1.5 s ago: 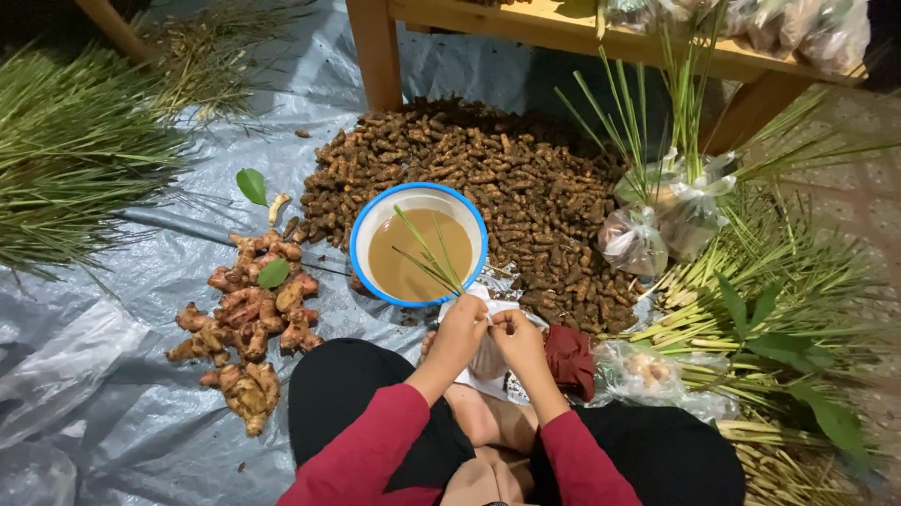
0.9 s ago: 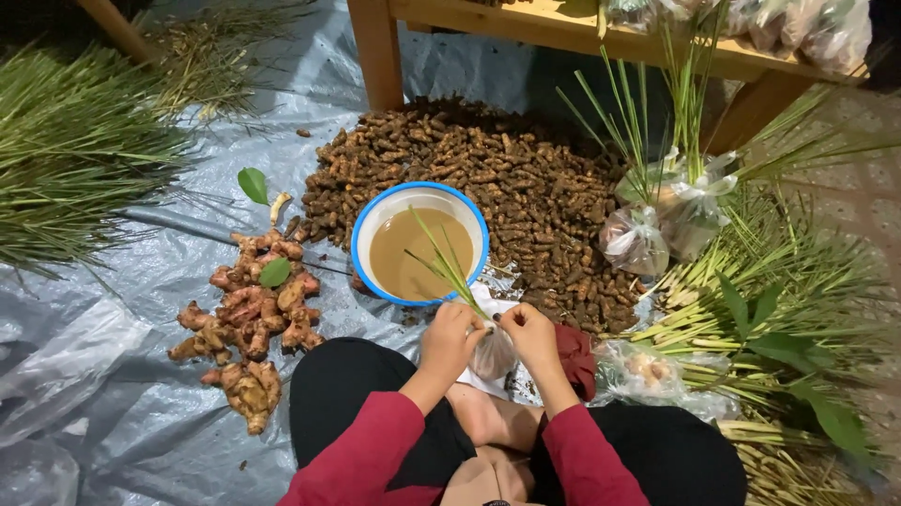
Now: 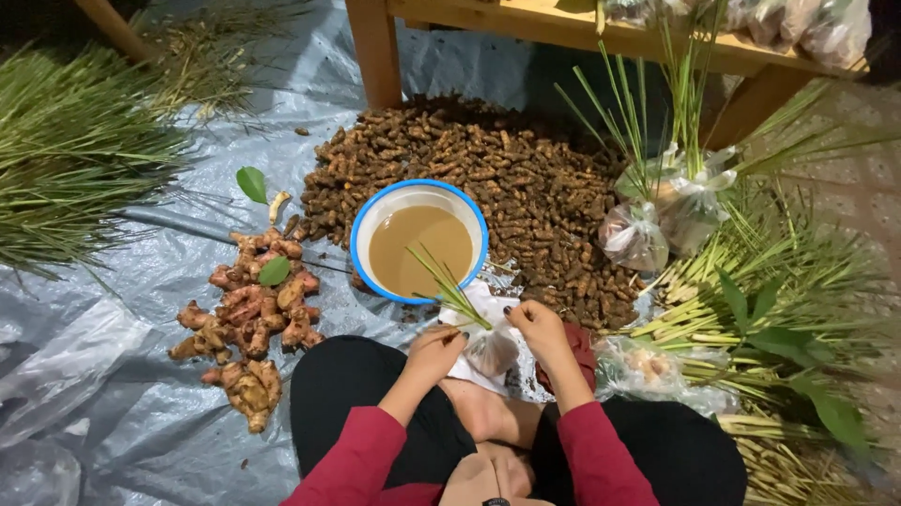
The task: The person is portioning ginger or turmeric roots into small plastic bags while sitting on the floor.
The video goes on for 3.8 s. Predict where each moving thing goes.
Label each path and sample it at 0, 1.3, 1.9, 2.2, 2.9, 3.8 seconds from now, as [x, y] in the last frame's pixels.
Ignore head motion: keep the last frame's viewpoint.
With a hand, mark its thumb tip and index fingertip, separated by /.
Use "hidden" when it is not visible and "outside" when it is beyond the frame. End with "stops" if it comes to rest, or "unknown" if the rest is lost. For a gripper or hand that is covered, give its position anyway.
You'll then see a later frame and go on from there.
clear bag filled with roots and lemongrass: [490, 350] [507, 347] [550, 346] [643, 308] [661, 259] [671, 267]
left hand: [463, 335]/[462, 334] [489, 332]/[485, 319] [531, 334]/[527, 297] [512, 333]/[508, 307] [491, 330]/[486, 317] [498, 326]/[495, 312]
right hand: [512, 314]/[511, 321] [511, 348]/[511, 309] [562, 335]/[558, 315] [659, 291]/[656, 283] [683, 253]/[684, 252] [688, 272]/[709, 261]

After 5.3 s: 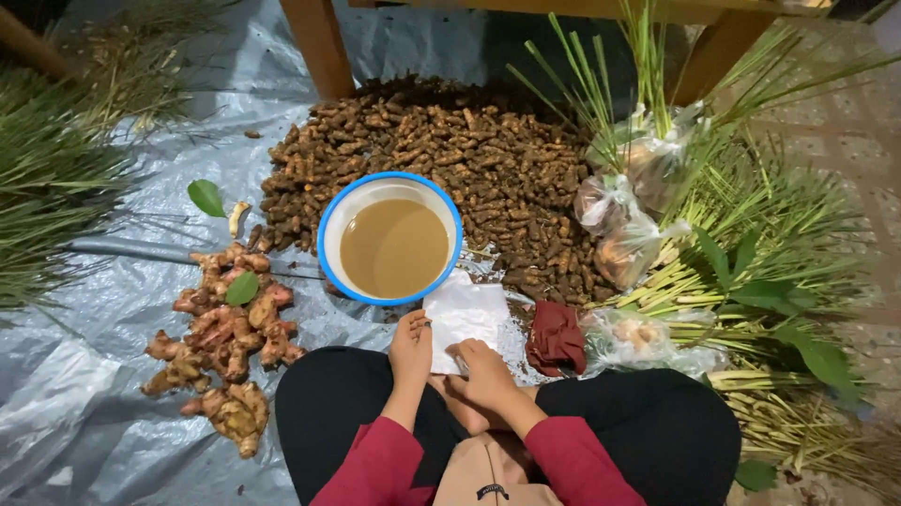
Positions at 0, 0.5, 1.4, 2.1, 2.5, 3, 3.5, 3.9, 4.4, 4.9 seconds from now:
empty translucent plastic bag: [465, 318] [465, 314] [465, 320] [466, 318] [468, 332] [490, 330] [535, 293] [550, 291] [543, 299] [474, 305]
left hand: [426, 327]/[424, 314] [425, 325]/[423, 312] [458, 330]/[460, 316] [470, 335]/[470, 325] [462, 328]/[464, 320] [455, 319]/[459, 313] [446, 327]/[442, 315] [494, 337]/[487, 313] [488, 318]/[490, 330] [487, 315]/[474, 321]
right hand: [451, 380]/[449, 353] [465, 355]/[459, 346] [475, 324]/[471, 320] [474, 331]/[467, 328] [477, 326]/[469, 326] [512, 296]/[502, 296] [605, 248]/[596, 243] [602, 253]/[594, 249] [617, 249]/[610, 245] [501, 329]/[508, 319]

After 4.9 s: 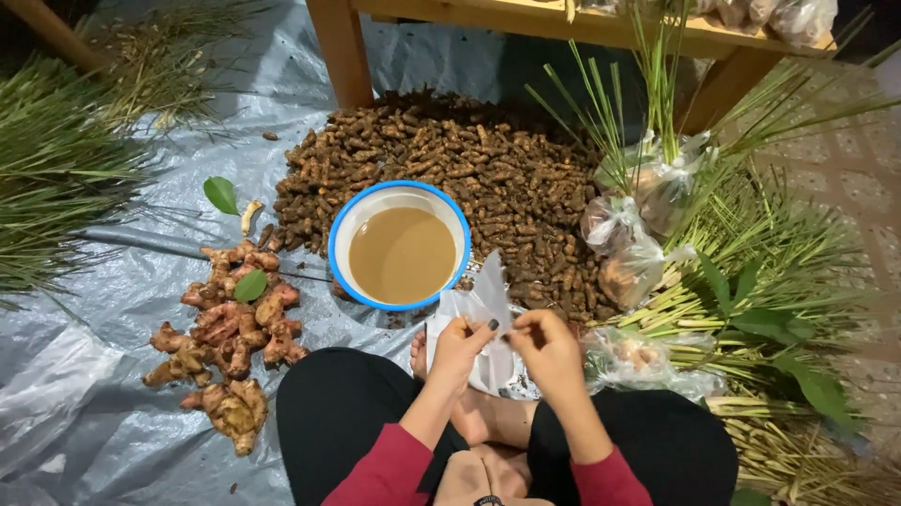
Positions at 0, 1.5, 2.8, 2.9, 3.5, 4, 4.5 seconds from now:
empty translucent plastic bag: [483, 312] [527, 338] [517, 332] [520, 334] [514, 340] [501, 345] [489, 342]
left hand: [495, 323]/[482, 328] [511, 347]/[506, 332] [463, 349]/[490, 308] [471, 355]/[498, 313] [479, 366]/[501, 310] [463, 369]/[484, 314] [459, 363]/[476, 315]
right hand: [510, 337]/[516, 327] [551, 314]/[544, 319] [564, 342]/[568, 318] [569, 342]/[573, 321] [537, 335]/[526, 330] [513, 379]/[519, 343] [506, 357]/[510, 336]

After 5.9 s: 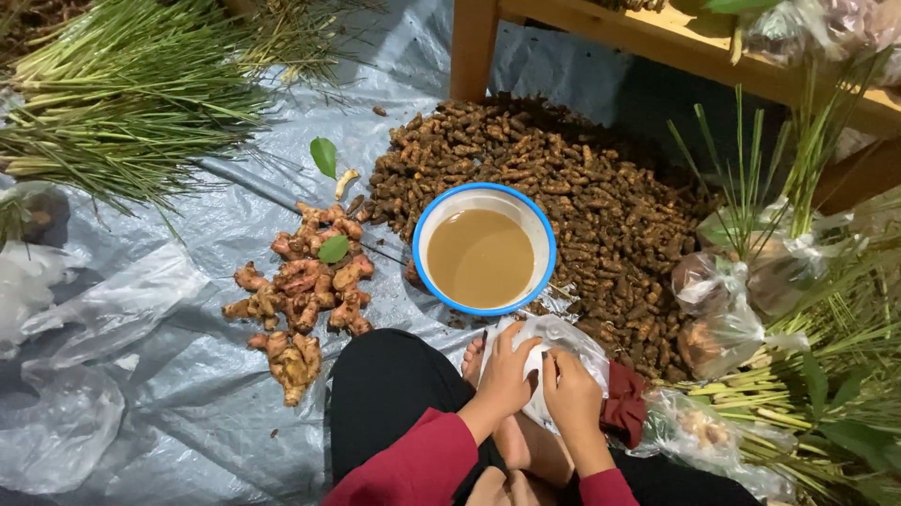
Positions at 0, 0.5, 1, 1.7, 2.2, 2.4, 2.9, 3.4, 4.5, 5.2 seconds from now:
empty translucent plastic bag: [556, 354] [540, 363] [549, 369] [553, 360] stops
knobby pinkish ginger root: [349, 313] [349, 313] [349, 313] [348, 292] [341, 282] [356, 283] [479, 312] [510, 352] [506, 365] [508, 364]
dark red wiping cloth: [624, 402] [624, 402] [624, 402] [624, 402] [624, 402] [624, 402] [624, 402] [615, 401] [655, 409] [521, 359]
left hand: [532, 371]/[538, 340] [509, 365]/[517, 349] [379, 312]/[379, 315] [353, 313]/[337, 304] [336, 313]/[327, 294] [349, 310]/[345, 291] [478, 340]/[469, 311] [508, 355]/[513, 340] [494, 346]/[522, 354] [485, 344]/[501, 345]
right hand: [550, 359]/[553, 353] [550, 352]/[550, 345] [510, 352]/[505, 341] [388, 327]/[375, 307] [350, 288]/[366, 251] [368, 280]/[366, 257] [499, 313]/[507, 279] [640, 404]/[638, 385] [705, 408]/[687, 384] [527, 379]/[513, 360]

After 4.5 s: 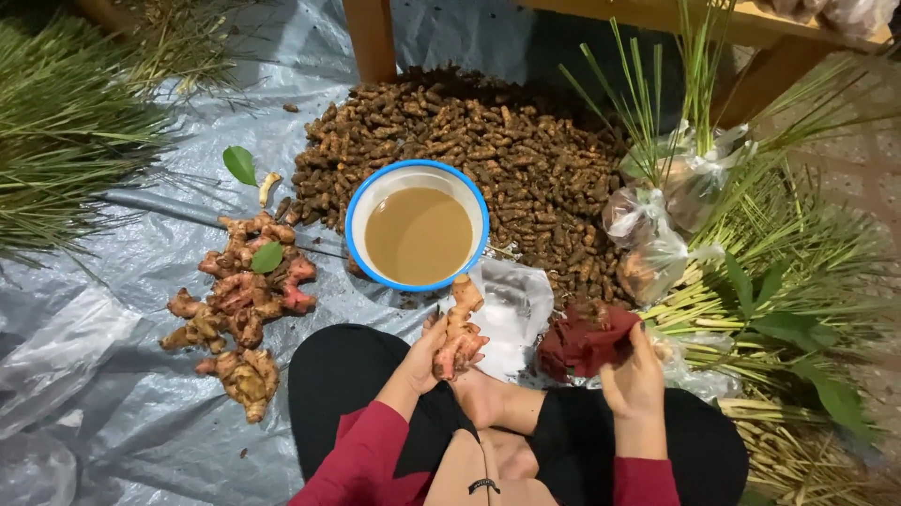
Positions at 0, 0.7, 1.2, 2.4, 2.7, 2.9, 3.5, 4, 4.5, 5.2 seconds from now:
knobby pinkish ginger root: [459, 330] [467, 331] [467, 322] [466, 317] [463, 319] [462, 315] [453, 305] [455, 308] [454, 303] [461, 313]
dark red wiping cloth: [591, 339] [467, 321] [500, 296] [496, 288] [470, 298] [471, 304] [457, 321] [470, 303] [483, 305] [483, 280]
left hand: [443, 315]/[471, 317] [442, 316]/[458, 315] [448, 308]/[472, 314] [459, 312]/[465, 296] [456, 311]/[460, 292] [453, 315]/[457, 296] [446, 302]/[454, 288] [452, 304]/[453, 297] [446, 302]/[448, 298] [454, 314]/[462, 294]
right hand: [636, 328]/[619, 311] [476, 338]/[461, 324] [508, 313]/[496, 290] [503, 300]/[493, 288] [480, 314]/[468, 300] [486, 318]/[472, 303] [479, 333]/[463, 326] [483, 322]/[471, 309] [493, 323]/[481, 306] [491, 305]/[485, 283]

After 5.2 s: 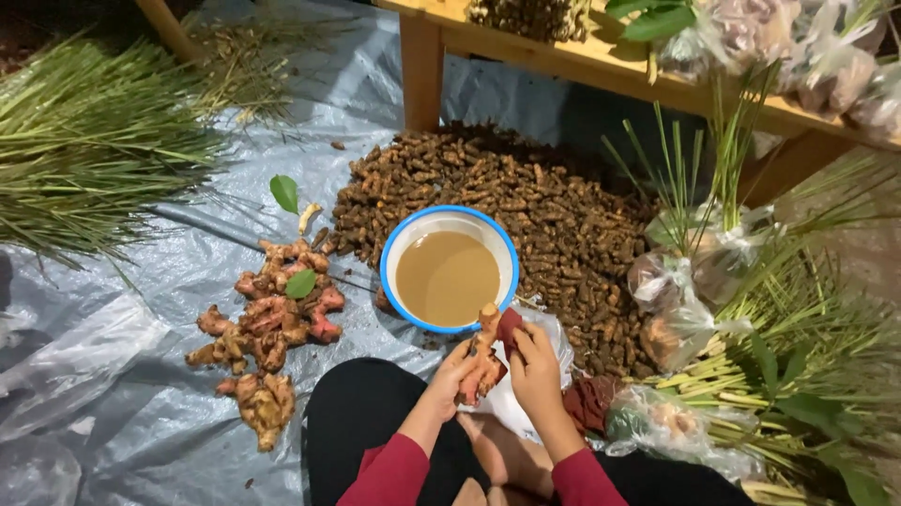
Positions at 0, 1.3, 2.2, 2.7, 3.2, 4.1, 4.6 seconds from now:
knobby pinkish ginger root: [481, 358] [470, 359] [469, 355] stops
dark red wiping cloth: [510, 329] [487, 325] [475, 350] [479, 354] [478, 356] [474, 372] [485, 361]
left hand: [474, 359]/[483, 340] [456, 342]/[476, 363] [455, 338]/[472, 346] [455, 339]/[477, 339] [451, 338]/[474, 349] [448, 338]/[466, 341] [453, 345]/[475, 354]
right hand: [515, 354]/[511, 331] [498, 348]/[488, 322] [485, 371]/[474, 352] [496, 376]/[482, 353] [493, 387]/[485, 360] [500, 399]/[489, 377] [501, 381]/[490, 355]

